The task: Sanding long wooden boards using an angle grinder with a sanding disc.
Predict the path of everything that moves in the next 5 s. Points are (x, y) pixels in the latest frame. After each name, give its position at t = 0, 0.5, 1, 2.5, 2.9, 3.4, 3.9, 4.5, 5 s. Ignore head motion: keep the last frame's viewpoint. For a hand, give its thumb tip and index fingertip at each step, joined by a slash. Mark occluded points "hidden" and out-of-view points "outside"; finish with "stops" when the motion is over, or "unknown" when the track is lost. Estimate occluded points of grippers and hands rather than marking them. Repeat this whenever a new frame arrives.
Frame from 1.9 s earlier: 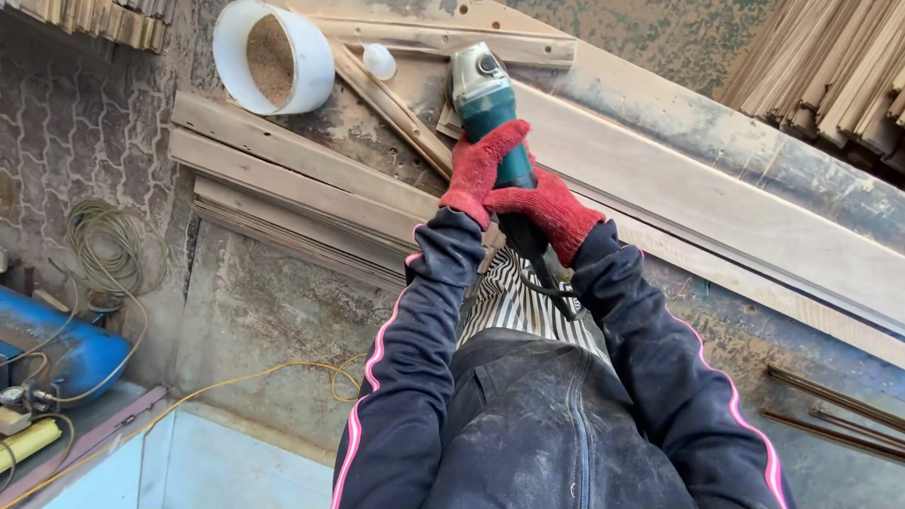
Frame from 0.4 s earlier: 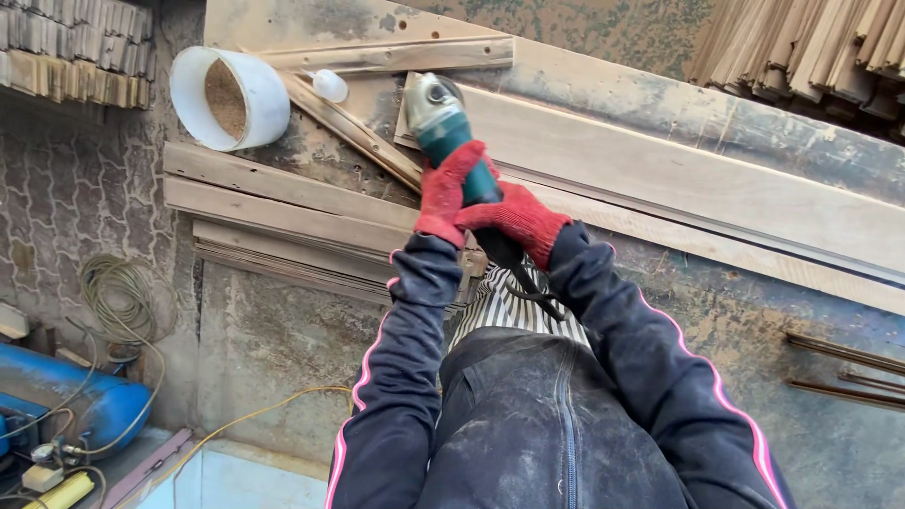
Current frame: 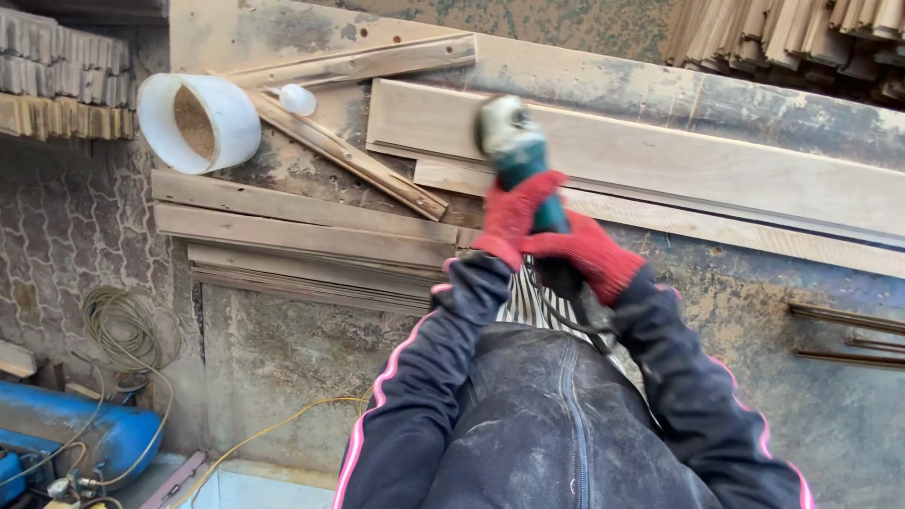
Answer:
teal angle grinder with sanding disc: (529, 184) (658, 209) (446, 160) (884, 249) (841, 252) (816, 232) (881, 241) (729, 208) (902, 254)
left hand: (508, 233)/(539, 163) (699, 219)/(664, 196) (448, 137)/(450, 146) outside/(890, 244) (904, 270)/(845, 244) (865, 248)/(813, 222) outside/(870, 234) (766, 207)/(712, 197) outside/(887, 242)
right hand: (517, 248)/(532, 235) (624, 277)/(631, 260) (442, 217)/(460, 199) (837, 294)/(837, 281) (805, 304)/(801, 284) (782, 284)/(781, 266) (842, 287)/(841, 273) (723, 269)/(722, 245) (865, 298)/(862, 285)

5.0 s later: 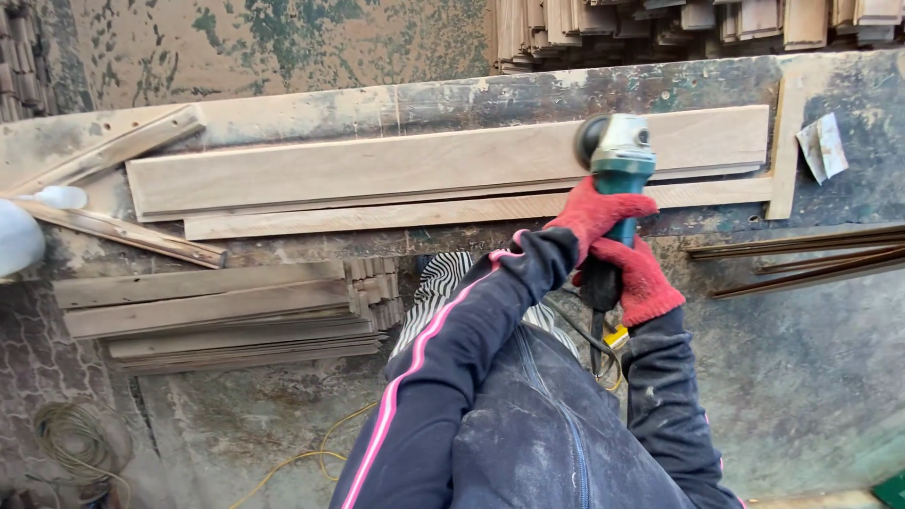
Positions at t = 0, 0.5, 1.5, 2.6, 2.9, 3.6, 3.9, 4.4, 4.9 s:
teal angle grinder with sanding disc: (617, 198) (524, 207) (527, 212) (527, 223) (582, 211) (455, 211) (524, 204) (428, 226) (573, 210)
left hand: (654, 211)/(623, 187) (552, 211)/(531, 194) (534, 209)/(550, 221) (538, 219)/(542, 222) (610, 228)/(593, 217) (488, 219)/(477, 210) (547, 223)/(536, 202) (455, 239)/(445, 226) (600, 240)/(582, 210)
right hand: (585, 250)/(595, 236) (498, 263)/(512, 246) (497, 272)/(510, 255) (510, 287)/(522, 267) (551, 270)/(562, 255) (445, 275)/(455, 253) (498, 253)/(510, 242) (431, 287)/(443, 265) (542, 258)/(551, 248)

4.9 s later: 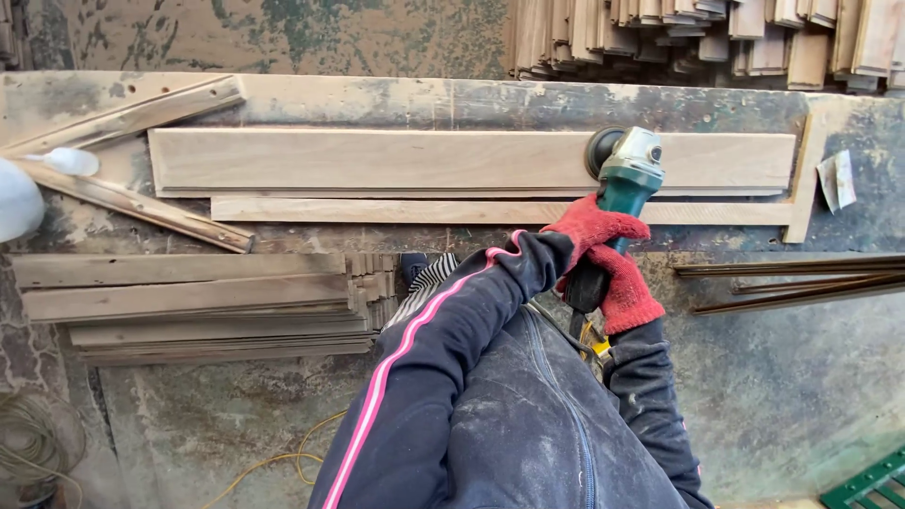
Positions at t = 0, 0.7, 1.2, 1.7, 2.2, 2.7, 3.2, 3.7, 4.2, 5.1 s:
teal angle grinder with sanding disc: (619, 206) (587, 200) (516, 195) (416, 201) (611, 201) (557, 210) (596, 216) (597, 218) (491, 218) (482, 206)
left hand: (649, 236)/(622, 208) (629, 219)/(597, 199) (551, 207)/(530, 188) (446, 201)/(432, 198) (650, 222)/(620, 201) (593, 226)/(569, 207) (632, 237)/(607, 213) (630, 237)/(605, 215) (520, 225)/(498, 214) (511, 213)/(496, 200)
right hand: (585, 251)/(590, 242) (569, 252)/(571, 240) (494, 258)/(504, 243) (417, 258)/(430, 240) (586, 248)/(589, 241) (536, 270)/(544, 255) (563, 268)/(570, 261) (564, 268)/(568, 261) (487, 275)/(497, 260) (467, 264)/(477, 249)

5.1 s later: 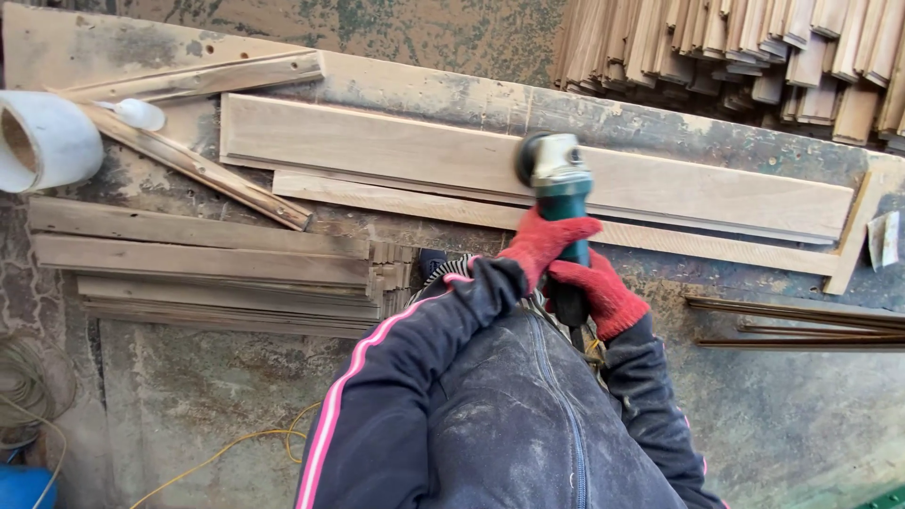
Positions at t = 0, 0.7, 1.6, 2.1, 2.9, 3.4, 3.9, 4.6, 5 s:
teal angle grinder with sanding disc: (561, 213) (661, 229) (467, 188) (640, 231) (488, 188) (444, 172) (645, 240) (425, 180) (490, 202)
left hand: (591, 225)/(569, 209) (694, 258)/(668, 228) (498, 185)/(478, 178) (672, 255)/(645, 227) (521, 193)/(500, 184) (476, 172)/(457, 165) (686, 265)/(654, 236) (453, 174)/(437, 170) (513, 203)/(499, 200)
right hand: (542, 270)/(549, 256) (632, 279)/(632, 273) (461, 245)/(476, 235) (607, 281)/(610, 272) (472, 251)/(482, 237) (440, 232)/(452, 221) (617, 288)/(618, 280) (417, 240)/(431, 226) (485, 258)/(493, 244)

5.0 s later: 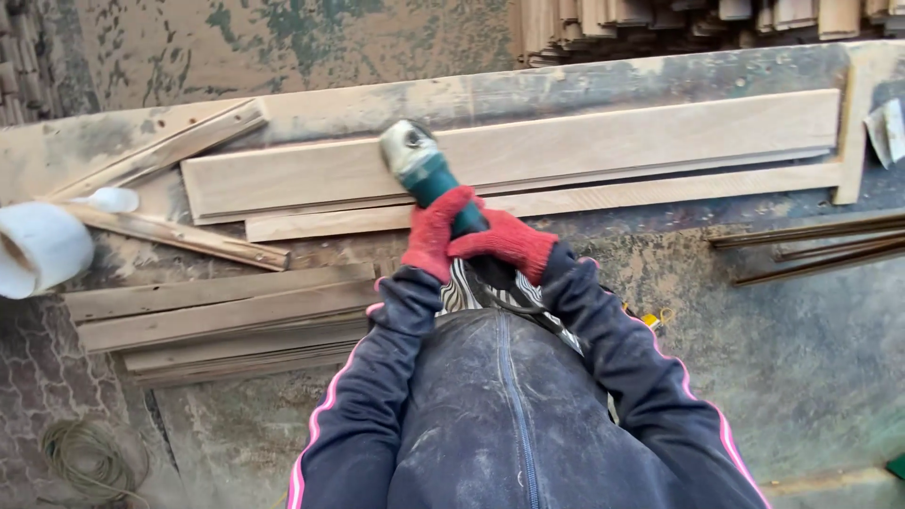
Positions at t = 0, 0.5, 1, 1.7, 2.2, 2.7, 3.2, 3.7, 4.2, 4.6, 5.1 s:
teal angle grinder with sanding disc: (443, 194) (709, 166) (605, 173) (674, 175) (662, 183) (594, 176) (592, 176) (541, 181) (580, 181) (567, 186) (693, 167)
left hand: (466, 189)/(456, 190) (757, 186)/(712, 167) (642, 178)/(610, 167) (714, 193)/(674, 172) (701, 196)/(664, 178) (631, 181)/(596, 169) (624, 183)/(595, 170) (569, 185)/(543, 176) (616, 188)/(587, 173) (609, 192)/(583, 183) (736, 182)/(697, 163)
right hand: (447, 249)/(458, 234) (680, 215)/(678, 211) (600, 231)/(603, 223) (652, 229)/(648, 221) (641, 242)/(642, 231) (595, 235)/(596, 226) (589, 228)/(592, 225) (542, 238)/(548, 230) (566, 235)/(571, 233) (565, 240)/(570, 234) (673, 214)/(668, 215)

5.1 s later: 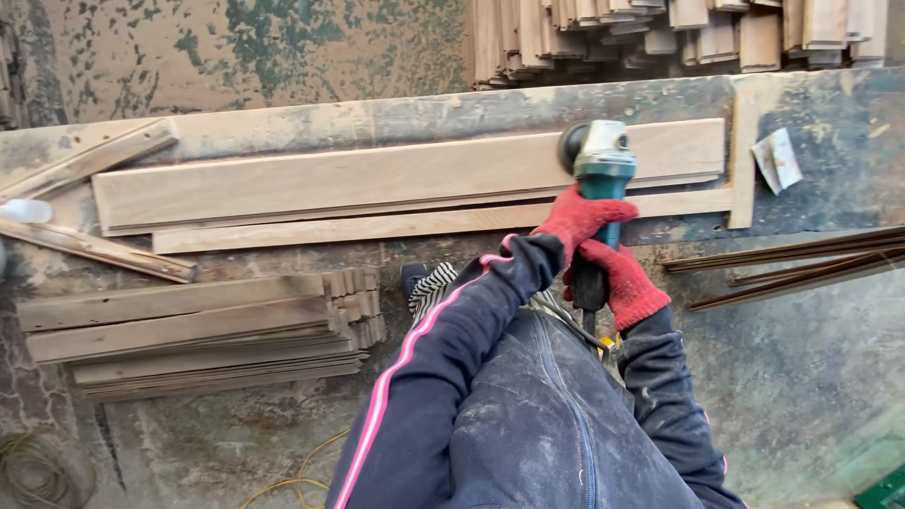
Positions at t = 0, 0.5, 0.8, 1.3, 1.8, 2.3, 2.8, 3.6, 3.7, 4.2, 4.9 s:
teal angle grinder with sanding disc: (600, 199) (587, 210) (662, 199) (577, 214) (635, 205) (574, 212) (543, 209) (494, 208) (545, 202) (587, 200) (376, 233)
left hand: (638, 215)/(610, 194) (629, 220)/(593, 207) (704, 218)/(667, 194) (614, 218)/(580, 208) (678, 224)/(641, 201) (603, 216)/(577, 201) (583, 224)/(557, 205) (526, 214)/(505, 201) (582, 216)/(557, 198) (624, 215)/(594, 195) (405, 223)/(392, 222)
right hand: (578, 246)/(579, 246) (582, 264)/(583, 254) (637, 247)/(633, 245) (579, 271)/(579, 260) (613, 260)/(613, 250) (562, 265)/(563, 258) (519, 265)/(525, 257) (490, 266)/(496, 257) (527, 260)/(531, 252) (566, 254)/(565, 247) (379, 288)/(393, 276)

